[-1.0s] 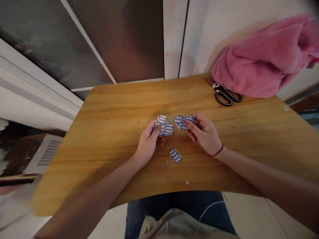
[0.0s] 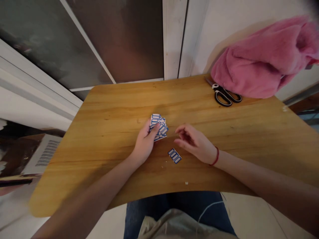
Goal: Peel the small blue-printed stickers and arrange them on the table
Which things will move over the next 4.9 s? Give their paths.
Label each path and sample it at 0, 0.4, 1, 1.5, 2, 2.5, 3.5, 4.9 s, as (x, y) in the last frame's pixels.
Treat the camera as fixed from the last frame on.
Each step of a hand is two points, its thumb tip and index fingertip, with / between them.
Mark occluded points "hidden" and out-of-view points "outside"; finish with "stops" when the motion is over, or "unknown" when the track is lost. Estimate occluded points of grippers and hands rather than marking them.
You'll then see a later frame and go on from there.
bunch of blue-printed sticker sheets: (159, 127) (153, 125) (170, 135) (171, 132) (169, 134) (171, 135) (173, 132) (174, 136)
single blue-printed sticker sheet: (175, 156) (176, 155) (174, 138) hidden hidden hidden hidden hidden
left hand: (161, 123)/(161, 122) (154, 120)/(154, 120) (172, 132)/(173, 130) (174, 136)/(173, 130) (170, 137)/(172, 134) (170, 137)/(172, 132) (170, 136)/(171, 133) (173, 132)/(172, 136)
right hand: (174, 141)/(175, 134) (175, 165)/(176, 148) (176, 133)/(179, 133) (175, 134)/(179, 135) (175, 138)/(176, 134) (176, 138)/(175, 132) (176, 136)/(176, 133) (175, 132)/(180, 142)

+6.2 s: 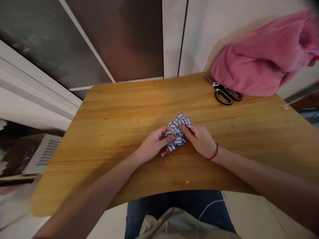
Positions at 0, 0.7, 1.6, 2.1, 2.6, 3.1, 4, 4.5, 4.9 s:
bunch of blue-printed sticker sheets: (177, 131) (171, 142) (162, 131) (172, 138) (171, 132) (171, 136) (174, 130) (172, 127) (158, 118)
left hand: (179, 136)/(176, 136) (173, 131)/(166, 137) (164, 123)/(160, 128) (169, 125)/(170, 136) (169, 125)/(167, 131) (168, 128)/(169, 136) (170, 129)/(173, 127) (170, 127)/(171, 126) (159, 120)/(158, 121)
right hand: (180, 126)/(187, 138) (174, 142)/(185, 153) (184, 128)/(191, 139) (175, 132)/(188, 145) (176, 132)/(181, 149) (174, 140)/(189, 157) (169, 147)/(177, 156) (176, 135)/(181, 146) (183, 127)/(187, 140)

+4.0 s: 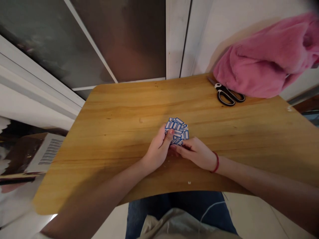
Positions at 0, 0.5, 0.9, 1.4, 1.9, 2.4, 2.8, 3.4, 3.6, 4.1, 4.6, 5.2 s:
bunch of blue-printed sticker sheets: (177, 131) (175, 128) (161, 118) (175, 129) (174, 127) (178, 129) (175, 128) (179, 129) (179, 129) (180, 124) (177, 131) (179, 132)
left hand: (172, 129)/(176, 127) (173, 128)/(174, 127) (162, 120)/(161, 121) (169, 124)/(174, 130) (170, 125)/(170, 131) (176, 130)/(180, 132) (175, 129)/(177, 131) (178, 133)/(175, 128) (176, 131)/(173, 130) (170, 126)/(167, 125) (168, 129)/(172, 125) (178, 133)/(180, 134)
right hand: (171, 147)/(179, 157) (179, 135)/(183, 147) (185, 128)/(189, 141) (177, 133)/(185, 145) (181, 129)/(186, 142) (177, 133)/(188, 144) (177, 133)/(190, 139) (180, 129)/(184, 133) (182, 127)/(186, 136) (186, 121)/(192, 132) (183, 126)/(187, 138) (189, 120)/(192, 136)

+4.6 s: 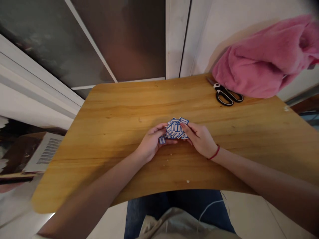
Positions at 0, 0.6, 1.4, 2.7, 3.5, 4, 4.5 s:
bunch of blue-printed sticker sheets: (176, 130) (178, 131) (178, 128) (181, 130) (174, 132) (182, 136) (176, 134)
left hand: (167, 128)/(171, 125) (177, 132)/(179, 134) (174, 129)/(170, 135) (175, 132)/(171, 140) (170, 125)/(167, 139) (180, 135)/(179, 138) (179, 132)/(176, 134)
right hand: (181, 125)/(186, 137) (187, 120)/(191, 135) (178, 126)/(179, 129) (184, 124)/(189, 140) (175, 134)/(181, 135) (182, 126)/(183, 129) (187, 119)/(186, 122)

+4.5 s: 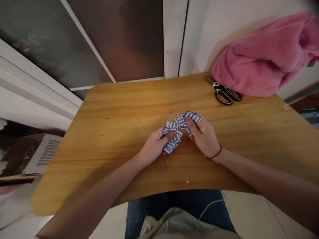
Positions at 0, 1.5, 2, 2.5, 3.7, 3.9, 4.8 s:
bunch of blue-printed sticker sheets: (175, 133) (169, 133) (170, 131) (175, 141) (172, 140) (172, 139) (164, 133)
left hand: (178, 132)/(175, 134) (170, 128)/(170, 126) (167, 125)/(165, 132) (176, 131)/(178, 140) (175, 129)/(176, 138) (177, 129)/(175, 138) (166, 125)/(167, 132)
right hand: (186, 119)/(186, 122) (176, 129)/(175, 136) (185, 121)/(186, 133) (176, 130)/(190, 142) (171, 137)/(181, 140) (171, 138)/(180, 137) (175, 151)/(171, 146)

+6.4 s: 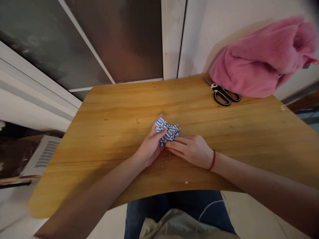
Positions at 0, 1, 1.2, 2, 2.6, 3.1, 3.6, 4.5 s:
bunch of blue-printed sticker sheets: (166, 131) (162, 126) (167, 128) (168, 129) (170, 131) (173, 130) (171, 132) (173, 133)
left hand: (169, 129)/(167, 117) (167, 126)/(166, 113) (172, 130)/(171, 115) (170, 130)/(168, 118) (166, 129)/(167, 118) (169, 134)/(172, 129) (169, 135)/(171, 132) (168, 136)/(169, 133)
right hand: (169, 148)/(167, 146) (173, 135)/(178, 125) (172, 134)/(175, 129) (173, 132)/(175, 133) (173, 132)/(175, 135) (177, 132)/(172, 130) (175, 134)/(172, 131) (176, 135)/(172, 130)

